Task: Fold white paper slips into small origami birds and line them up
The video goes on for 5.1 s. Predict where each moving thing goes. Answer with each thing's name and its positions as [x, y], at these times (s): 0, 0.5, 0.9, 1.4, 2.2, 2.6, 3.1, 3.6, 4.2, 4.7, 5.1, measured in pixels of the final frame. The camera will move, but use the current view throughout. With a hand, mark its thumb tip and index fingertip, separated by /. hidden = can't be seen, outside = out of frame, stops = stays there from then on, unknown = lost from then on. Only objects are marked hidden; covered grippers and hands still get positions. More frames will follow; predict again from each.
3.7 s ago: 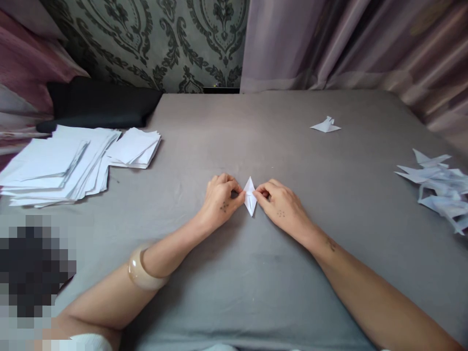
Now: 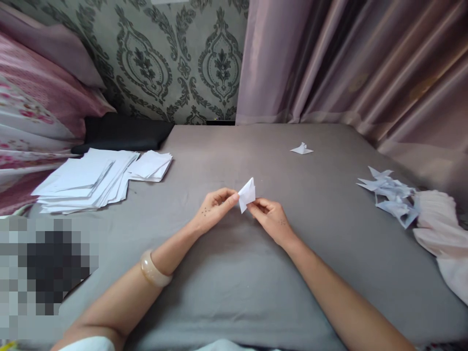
folded white paper slip: [247, 195] [242, 209] [242, 204] [239, 209] stops
left hand: [240, 196]/[242, 200] [236, 206]/[240, 207] [240, 203]/[239, 194] [238, 201]/[236, 193] [231, 210]/[236, 206] [233, 205]/[235, 207] stops
right hand: [248, 203]/[245, 209] [251, 206]/[252, 195] [245, 206]/[249, 198] [249, 211]/[243, 203] [247, 213]/[240, 206] [245, 207]/[241, 207] [244, 204]/[243, 207] [244, 205]/[244, 207] [245, 205]/[244, 203] [245, 206]/[241, 201] [247, 207]/[238, 201]

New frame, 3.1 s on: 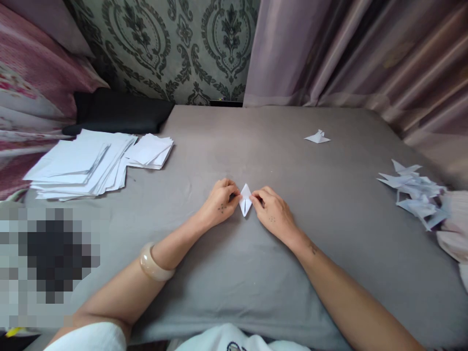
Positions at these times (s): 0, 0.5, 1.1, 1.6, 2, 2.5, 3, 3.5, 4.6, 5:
folded white paper slip: [246, 200] [246, 200] [246, 200] [246, 199] [245, 200] [245, 201] [245, 200] [250, 191] [260, 198] [263, 205]
left hand: [240, 197]/[240, 199] [240, 197]/[240, 200] [241, 196]/[239, 201] [240, 196]/[239, 199] [239, 199]/[243, 200] [231, 207]/[237, 210] [242, 198]/[239, 196] [249, 196]/[241, 195] [259, 210]/[258, 200] [256, 211]/[258, 205]
right hand: [252, 198]/[250, 200] [251, 198]/[251, 201] [252, 199]/[251, 197] [253, 200]/[249, 194] [255, 201]/[245, 193] [257, 205]/[247, 196] [251, 201]/[251, 191] [258, 199]/[263, 180] [267, 199]/[265, 201] [272, 201]/[264, 205]

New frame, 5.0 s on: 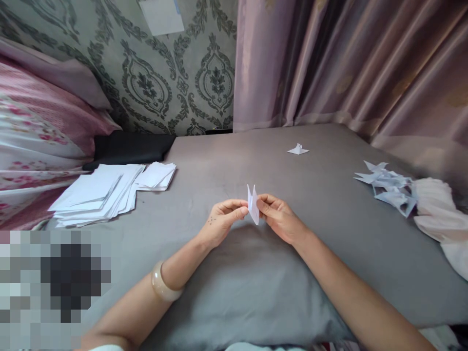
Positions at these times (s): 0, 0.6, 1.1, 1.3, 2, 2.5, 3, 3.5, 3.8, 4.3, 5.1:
folded white paper slip: [253, 206] [249, 207] [250, 210] [251, 211] [248, 212] [251, 221] [244, 209] [244, 216] [244, 207] stops
left hand: [248, 210]/[249, 206] [247, 207]/[247, 208] [251, 213]/[249, 208] [252, 212]/[252, 203] [252, 211]/[253, 212] [256, 217]/[254, 220] [247, 207]/[246, 211] [246, 204]/[245, 210] [236, 195]/[236, 193] [236, 207]/[244, 204] [239, 202]/[241, 204]
right hand: [259, 201]/[254, 206] [255, 204]/[252, 207] [252, 213]/[251, 213] [255, 214]/[247, 210] [249, 211]/[249, 204] [251, 206]/[248, 207] [251, 205]/[249, 210] [247, 213]/[249, 217] [248, 202]/[249, 208] [249, 201]/[250, 204] [250, 201]/[249, 204]

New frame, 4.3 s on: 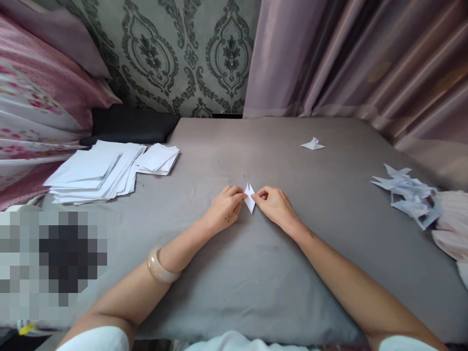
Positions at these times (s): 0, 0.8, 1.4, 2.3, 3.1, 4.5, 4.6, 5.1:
left hand: [241, 201]/[250, 199] [245, 196]/[246, 198] [245, 194]/[244, 198] [244, 205]/[249, 202] [246, 196]/[244, 197] [253, 191]/[250, 191] [252, 191]/[250, 191] [249, 198]/[251, 199]
right hand: [255, 196]/[256, 199] [257, 196]/[254, 199] [255, 194]/[255, 197] [260, 203]/[250, 198] [265, 205]/[253, 200] [257, 198]/[257, 194] [256, 199]/[254, 197] [263, 200]/[256, 200]

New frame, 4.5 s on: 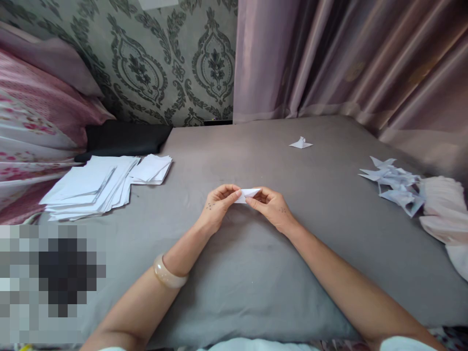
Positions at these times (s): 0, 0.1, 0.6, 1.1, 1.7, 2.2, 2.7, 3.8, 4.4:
left hand: [242, 192]/[240, 192] [242, 192]/[240, 192] [240, 199]/[242, 200] [241, 200]/[241, 202] [240, 199]/[239, 202] [241, 200]/[239, 203] [238, 195]/[238, 203] [242, 213]/[244, 211] [236, 203]/[240, 202]
right hand: [247, 199]/[247, 195] [246, 200]/[245, 198] [254, 200]/[247, 201] [252, 200]/[251, 205] [251, 199]/[254, 205] [251, 199]/[253, 202] [250, 199]/[247, 198] [250, 200]/[244, 194] [251, 199]/[248, 194]

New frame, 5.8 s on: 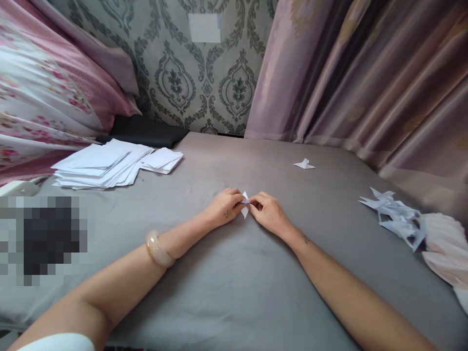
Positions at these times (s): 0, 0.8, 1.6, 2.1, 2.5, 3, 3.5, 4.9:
left hand: [244, 203]/[247, 205] [244, 201]/[241, 207] [239, 202]/[245, 196] [232, 198]/[242, 193] [238, 199]/[242, 199] [238, 201]/[237, 205] [236, 202]/[243, 199] [250, 203]/[246, 202]
right hand: [250, 205]/[247, 206] [251, 204]/[247, 205] [260, 196]/[253, 194] [249, 202]/[248, 202] [248, 200]/[249, 204] [248, 202]/[250, 205] [261, 201]/[256, 196] [260, 196]/[254, 195]

